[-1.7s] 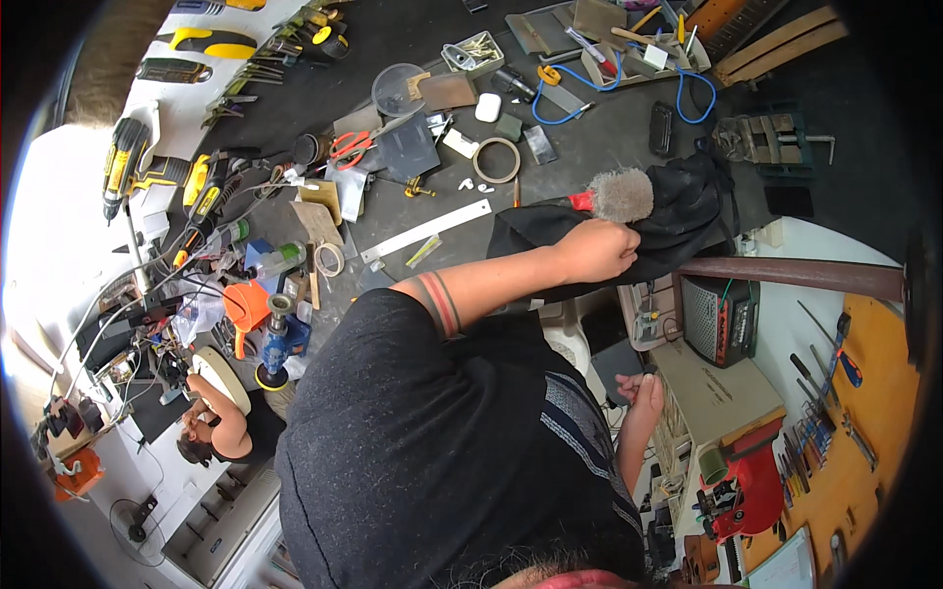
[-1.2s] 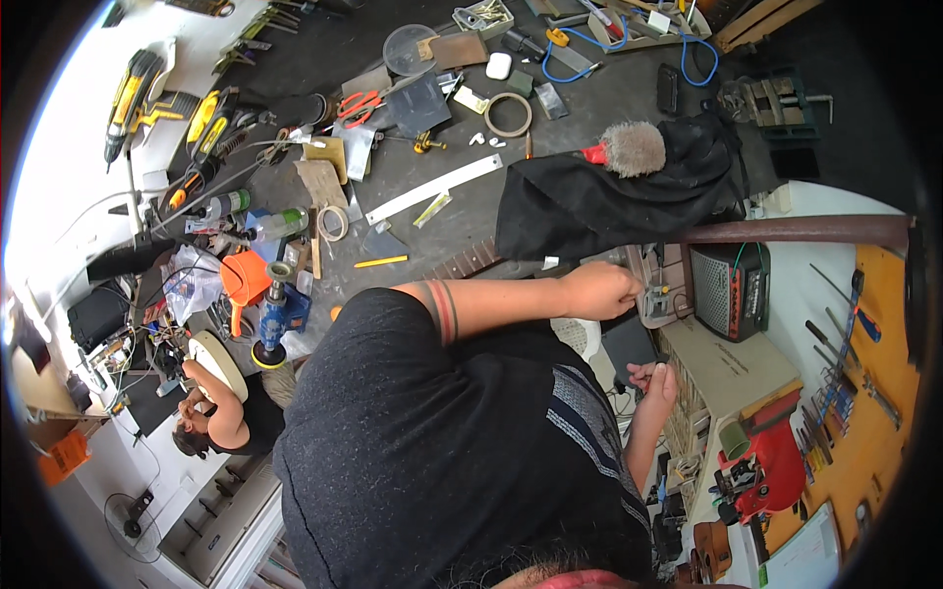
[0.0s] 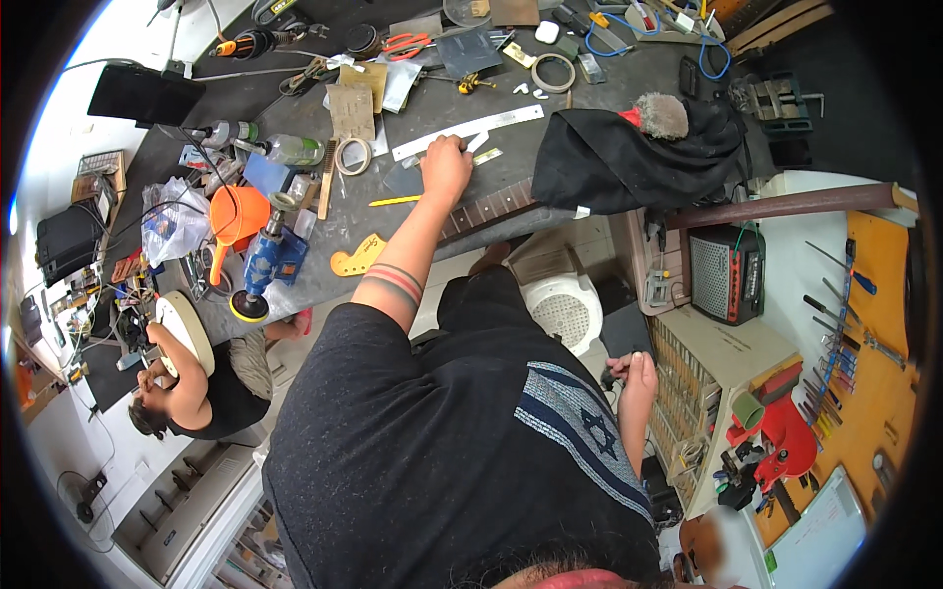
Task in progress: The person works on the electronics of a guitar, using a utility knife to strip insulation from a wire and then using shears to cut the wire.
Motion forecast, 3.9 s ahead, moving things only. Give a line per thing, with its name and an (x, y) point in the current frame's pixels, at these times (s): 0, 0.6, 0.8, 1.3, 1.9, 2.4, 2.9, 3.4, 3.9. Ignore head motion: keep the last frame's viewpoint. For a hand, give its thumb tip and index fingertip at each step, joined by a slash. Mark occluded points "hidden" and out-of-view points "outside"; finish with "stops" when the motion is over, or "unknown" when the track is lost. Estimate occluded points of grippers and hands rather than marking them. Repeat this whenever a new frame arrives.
small black brush with red collar: (611, 377) (624, 386) (637, 414) (475, 506) (385, 493) (398, 484) stops
silver utility knife blade: (477, 143) (492, 112) (600, 188) (532, 510) (443, 511) (410, 508) (398, 498) hidden hidden
left hand: (465, 152)/(461, 146) (481, 123)/(479, 106) (563, 185)/(570, 165) (529, 478)/(539, 490) (386, 498)/(384, 493) (414, 501)/(417, 501) (407, 488)/(399, 495) stops
right hand: (639, 352)/(623, 364) (643, 377)/(625, 383) (653, 410)/(635, 414) (478, 510)/(467, 500) (386, 496)/(387, 489) (398, 487)/(401, 482) stops

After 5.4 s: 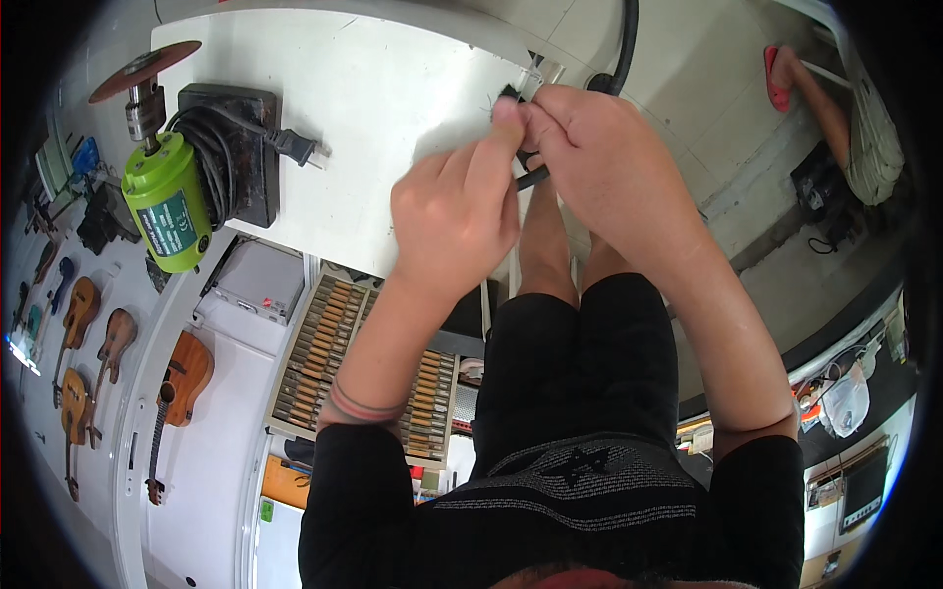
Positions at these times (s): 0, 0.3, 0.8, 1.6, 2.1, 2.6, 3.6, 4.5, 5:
left hand: (486, 166)/(503, 116) (490, 153)/(512, 111) (487, 181)/(497, 124) (482, 165)/(503, 124) (478, 168)/(500, 130) (476, 169)/(496, 126) (491, 139)/(516, 99) (477, 177)/(501, 135) (500, 184)/(508, 120)

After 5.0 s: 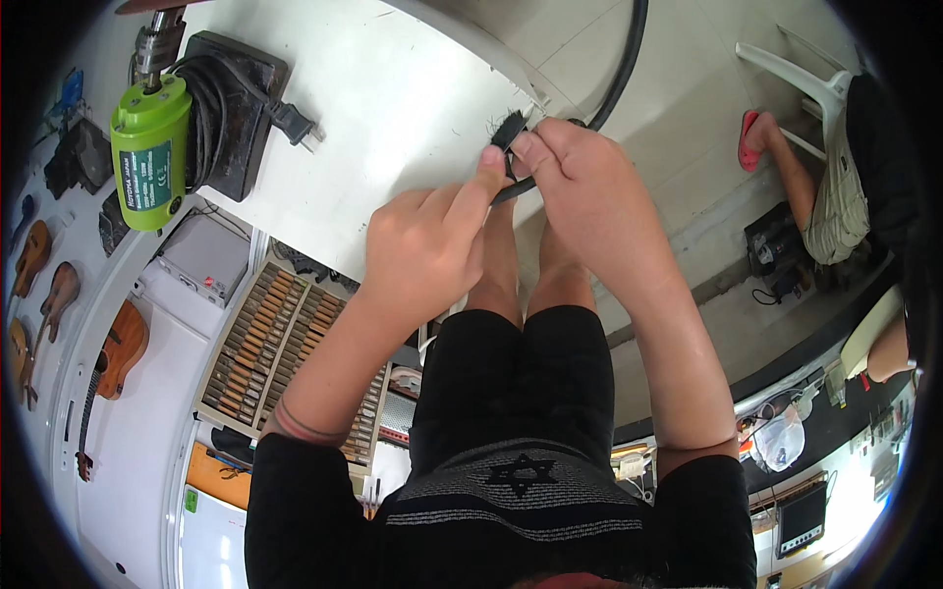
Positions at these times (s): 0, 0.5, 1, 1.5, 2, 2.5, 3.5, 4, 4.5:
small black brush with red collar: (511, 133) (512, 129) (514, 132) (516, 135) (569, 55) (596, 29) hidden (696, 79) outside
silver utility knife blade: hidden hidden hidden (421, 111) (416, 116) (409, 131) stops
left hand: (479, 198)/(504, 139) (465, 193)/(503, 145) (487, 158)/(516, 109) (401, 151)/(396, 129) (390, 155)/(394, 139) (529, 175)/(441, 150) unknown
right hand: (527, 137)/(532, 163) (525, 134)/(532, 164) (521, 130)/(525, 160) (526, 140)/(531, 165) (573, 56)/(588, 91) outside/(552, 15) unknown

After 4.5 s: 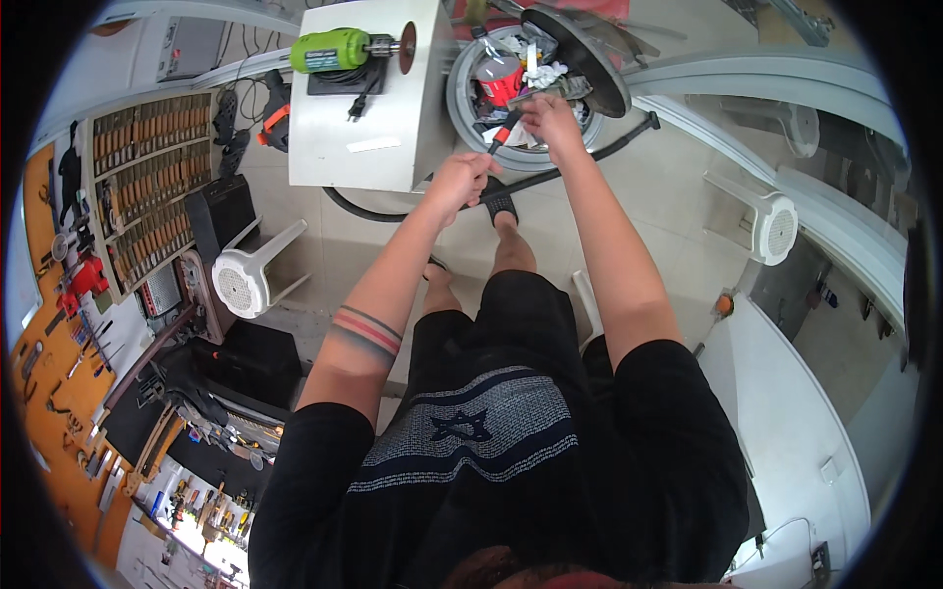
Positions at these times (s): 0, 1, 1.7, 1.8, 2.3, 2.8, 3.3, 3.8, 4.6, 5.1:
small black brush with red collar: (502, 135) (502, 144) (500, 146) (493, 149) (474, 159) (410, 294) (402, 361) (344, 370) (210, 436) (178, 385)
left hand: (489, 155)/(498, 172) (482, 161)/(477, 170) (481, 168)/(475, 172) (475, 172)/(469, 177) (462, 199)/(470, 200) (416, 320)/(432, 306) (400, 382)/(445, 368) (351, 402)/(412, 400) (232, 440)/(250, 455) (215, 381)/(222, 369)
right hand: (537, 94)/(526, 95) (531, 106)/(528, 116) (535, 108)/(530, 114) (553, 105)/(545, 106) (489, 141)/(456, 135) (385, 272)/(361, 281) (358, 357)/(319, 327) (320, 371)/(294, 345) (187, 427)/(189, 421) (164, 386)/(168, 382)

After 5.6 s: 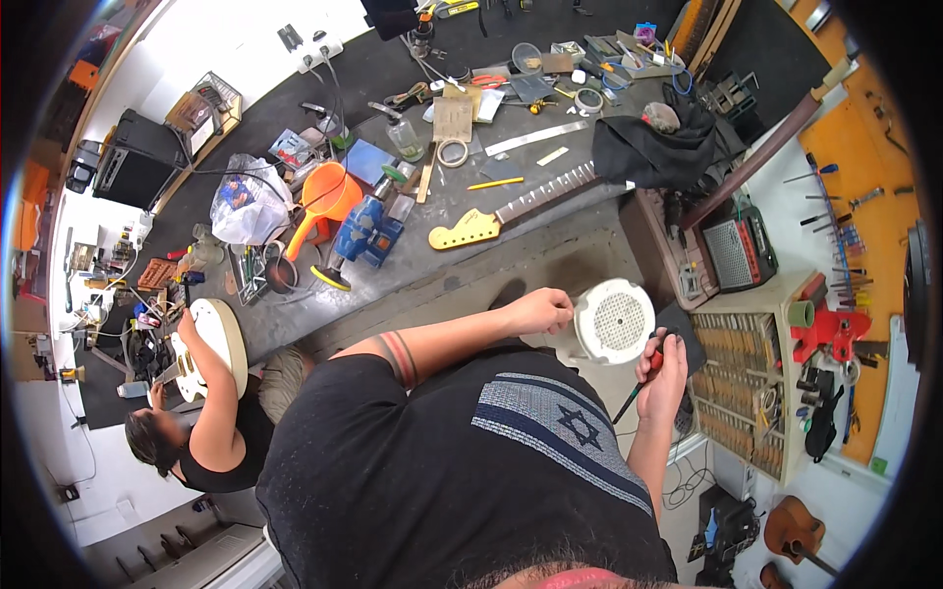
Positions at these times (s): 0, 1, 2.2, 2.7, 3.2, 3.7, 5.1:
small black brush with red collar: (647, 370) (687, 309) (592, 515) (605, 507) (609, 504) (583, 509) (692, 305)
silver utility knife blade: hidden hidden (471, 549) (466, 549) (457, 535) hidden hidden
left hand: (571, 314)/(569, 319) (657, 311)/(647, 323) (580, 511)/(575, 507) (592, 503)/(587, 501) (594, 500)/(588, 496) (573, 506)/(568, 500) (688, 323)/(681, 330)
right hand: (674, 335)/(662, 332) (727, 312)/(721, 303) (471, 548)/(442, 528) (467, 549)/(451, 540) (446, 536)/(445, 528) (408, 526)/(411, 520) (756, 353)/(751, 350)

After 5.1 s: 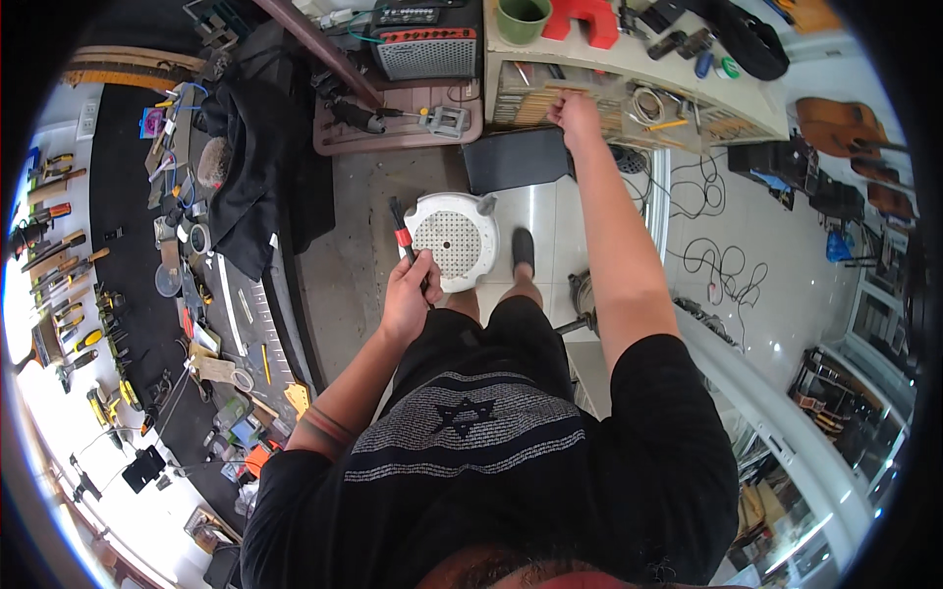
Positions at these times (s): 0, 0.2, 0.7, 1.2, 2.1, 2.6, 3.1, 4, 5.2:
small black brush with red collar: (404, 239) (400, 242) (418, 204) (355, 199) (382, 182) (393, 176) (349, 155) (447, 434) (564, 486)
silver utility knife blade: hidden hidden hidden hidden hidden hidden (150, 115) (358, 364) (607, 488)
left hand: (426, 253)/(427, 272) (422, 256)/(425, 274) (423, 231)/(442, 226) (372, 222)/(393, 214) (156, 125)/(154, 129) (178, 106)/(175, 110) (133, 126)/(142, 125) (345, 390)/(364, 367) (601, 490)/(602, 487)
right hand: (559, 87)/(552, 92) (538, 81)/(533, 80) (432, 167)/(419, 181) (336, 188)/(330, 198) (372, 183)/(381, 194) (383, 179)/(396, 184) (337, 161)/(347, 160) (392, 392)/(403, 393) (574, 486)/(573, 478)

